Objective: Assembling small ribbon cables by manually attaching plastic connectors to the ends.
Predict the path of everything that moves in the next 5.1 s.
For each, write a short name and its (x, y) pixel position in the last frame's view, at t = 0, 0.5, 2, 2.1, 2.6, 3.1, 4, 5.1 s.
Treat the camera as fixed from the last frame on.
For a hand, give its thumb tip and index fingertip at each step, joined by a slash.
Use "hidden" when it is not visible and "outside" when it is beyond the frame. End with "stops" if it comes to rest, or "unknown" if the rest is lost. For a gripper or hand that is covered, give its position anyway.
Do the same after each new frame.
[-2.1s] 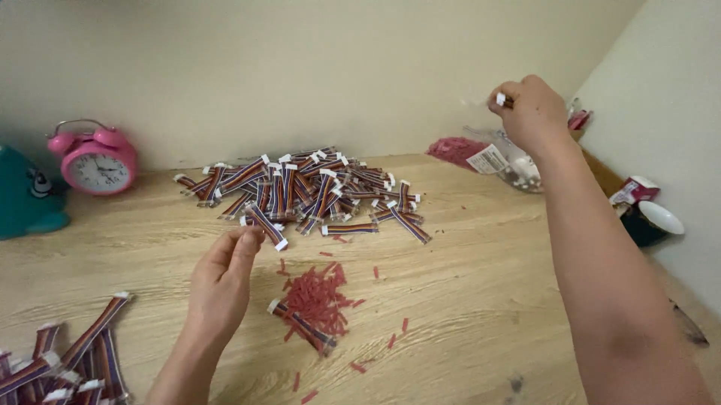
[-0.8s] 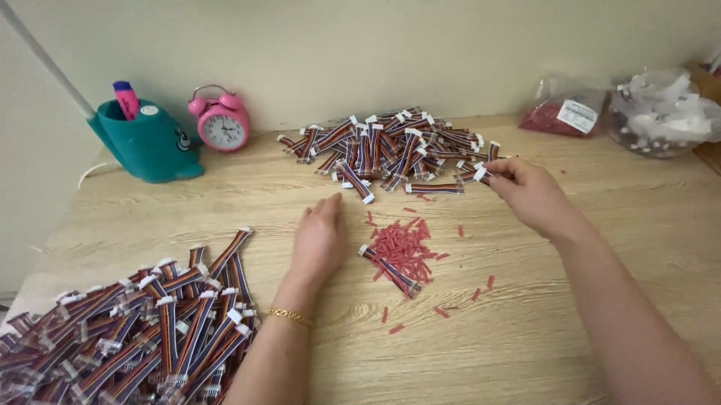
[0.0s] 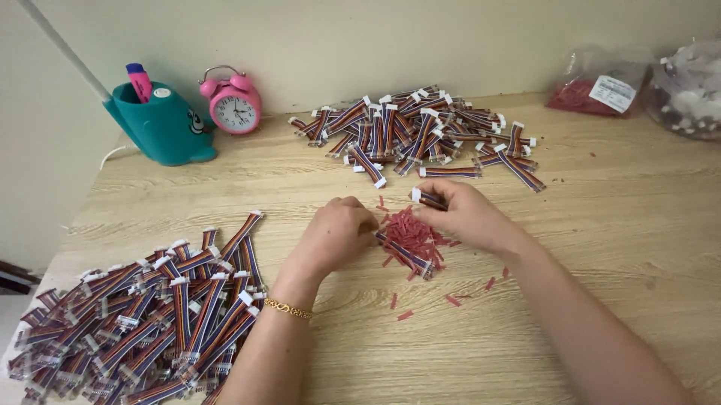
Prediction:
folded ribbon cable with white connector: (428, 199) (455, 190) (431, 175) (437, 170) (435, 177) (428, 181) (416, 198) (422, 195)
striped ribbon cable with connectors: (402, 253) (392, 237) (389, 167) (394, 166) (399, 166) (391, 181) (390, 189) (398, 195)
left hand: (372, 241)/(373, 230) (365, 223)/(368, 211) (358, 181)/(359, 169) (361, 181)/(363, 168) (367, 181)/(371, 168) (389, 188)/(393, 180) (387, 185)/(394, 189) (390, 189)/(384, 180)
right hand: (417, 215)/(413, 197) (446, 206)/(444, 195) (420, 197)/(420, 191) (412, 189)/(410, 182) (403, 182)/(400, 179) (397, 199)/(398, 179) (398, 204)/(391, 180) (397, 204)/(396, 186)

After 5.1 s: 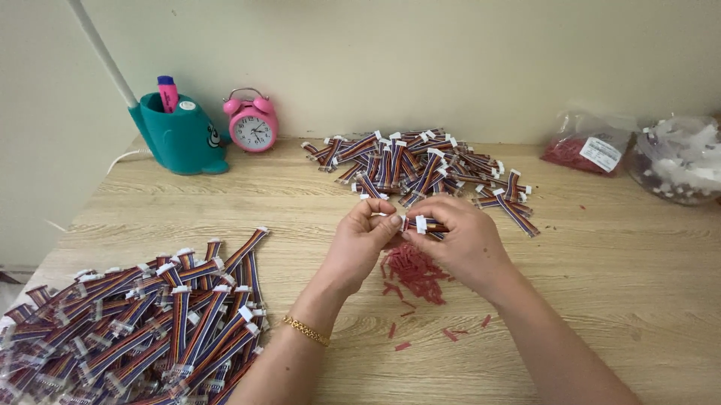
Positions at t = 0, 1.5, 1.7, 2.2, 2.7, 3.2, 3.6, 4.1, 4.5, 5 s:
folded ribbon cable with white connector: (430, 226) (427, 232) (427, 231) (425, 233) (428, 233) (421, 231) (417, 228) stops
right hand: (407, 233)/(407, 216) (404, 233)/(403, 218) (403, 232)/(404, 217) (406, 240)/(407, 216) (408, 235)/(404, 214) (401, 237)/(403, 214) (419, 232)/(414, 232) stops

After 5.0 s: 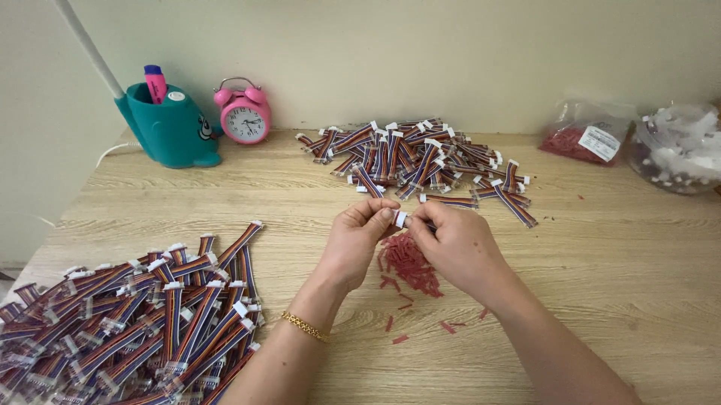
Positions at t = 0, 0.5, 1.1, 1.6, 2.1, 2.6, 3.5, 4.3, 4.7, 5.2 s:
folded ribbon cable with white connector: (409, 222) (412, 222) (408, 223) (409, 222) (434, 205) (389, 195) (411, 197) (439, 182) (443, 181) (470, 222)
striped ribbon cable with connectors: (392, 216) (395, 217) (391, 216) (393, 215) (271, 206) (257, 216) (231, 235) stops
striped ribbon cable with connectors: (366, 182) (366, 182) (366, 182) (366, 182) (366, 182) (366, 182) (371, 176) (391, 195) (397, 201) (389, 187)
left hand: (391, 210)/(397, 203) (398, 212)/(405, 206) (389, 210)/(395, 204) (393, 208)/(398, 202) (240, 174)/(249, 164) (186, 175)/(192, 176) (399, 233)/(397, 196) (365, 196)/(369, 185) (374, 203)/(376, 195) (359, 191)/(358, 184)
right hand: (414, 222)/(412, 227) (414, 222)/(414, 231) (411, 226)/(410, 229) (413, 223)/(408, 227) (423, 222)/(425, 206) (371, 206)/(390, 196) (394, 207)/(399, 203) (410, 191)/(418, 196) (415, 184)/(422, 196) (465, 248)/(480, 240)

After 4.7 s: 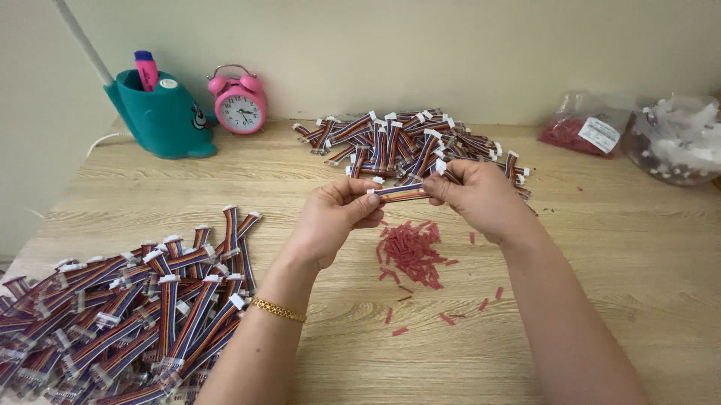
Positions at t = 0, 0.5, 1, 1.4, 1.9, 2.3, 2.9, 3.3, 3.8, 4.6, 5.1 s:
folded ribbon cable with white connector: (447, 172) (472, 215) (464, 219) (445, 175) (429, 184) (426, 184) (417, 196) (420, 202) (419, 197) (414, 206) (409, 200)
striped ribbon cable with connectors: (400, 194) (391, 179) (396, 188) (398, 188) (398, 192) (396, 192) (394, 193) (396, 197) (395, 194) (391, 201) (387, 199)
left hand: (376, 196)/(378, 187) (360, 183)/(360, 176) (368, 190)/(368, 182) (375, 191)/(374, 182) (392, 194)/(391, 185) (386, 191)/(389, 182) (390, 193)/(388, 185) (392, 197)/(386, 188) (391, 197)/(385, 184) (387, 199)/(381, 192) (374, 196)/(379, 188)
right hand: (419, 176)/(426, 188) (467, 241)/(482, 233) (466, 236)/(476, 233) (427, 197)/(427, 190) (407, 203)/(404, 191) (405, 205)/(401, 188) (403, 209)/(398, 187) (404, 210)/(396, 193) (395, 208)/(394, 184) (396, 213)/(392, 194) (411, 202)/(406, 206)

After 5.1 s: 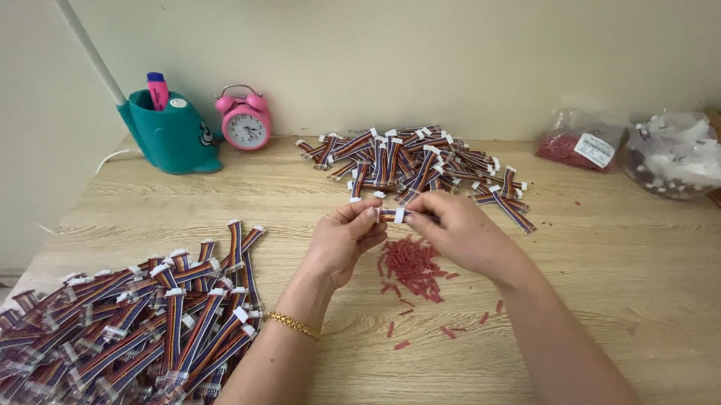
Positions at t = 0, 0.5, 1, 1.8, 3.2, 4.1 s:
folded ribbon cable with white connector: (408, 216) (405, 223) (403, 223) (400, 221) (356, 195) (395, 211)
striped ribbon cable with connectors: (386, 215) (386, 219) (386, 220) (382, 217) (193, 244) (193, 244)
left hand: (374, 211)/(379, 204) (383, 216)/(388, 211) (388, 217)/(392, 211) (379, 211)/(385, 205) (283, 183)/(283, 177) (375, 199)/(378, 207)
right hand: (409, 217)/(405, 221) (404, 224)/(402, 224) (402, 222)/(400, 225) (400, 222)/(399, 225) (361, 204)/(354, 199) (391, 215)/(383, 201)

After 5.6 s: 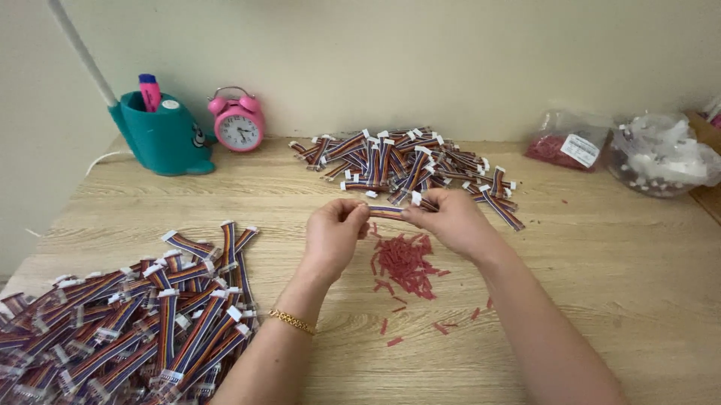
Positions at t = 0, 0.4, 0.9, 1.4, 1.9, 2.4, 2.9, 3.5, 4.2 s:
folded ribbon cable with white connector: (425, 201) (450, 242) (448, 264) (438, 199) (424, 193) (403, 218) (412, 217) stops
striped ribbon cable with connectors: (386, 213) (380, 195) (387, 204) (387, 204) (383, 209) (382, 213) (389, 215) stops
left hand: (366, 209)/(366, 209) (346, 200)/(350, 201) (354, 203)/(356, 204) (358, 202)/(361, 203) (369, 206)/(372, 206) (387, 217)/(377, 201) (387, 218)/(378, 198) (385, 215)/(382, 201) (390, 213)/(389, 208)
right hand: (409, 212)/(419, 212) (446, 266)/(442, 254) (450, 280)/(446, 273) (419, 215)/(416, 211) (397, 210)/(395, 206) (401, 232)/(396, 172) (391, 226)/(388, 205) (395, 228)/(393, 205) (398, 226)/(390, 206)

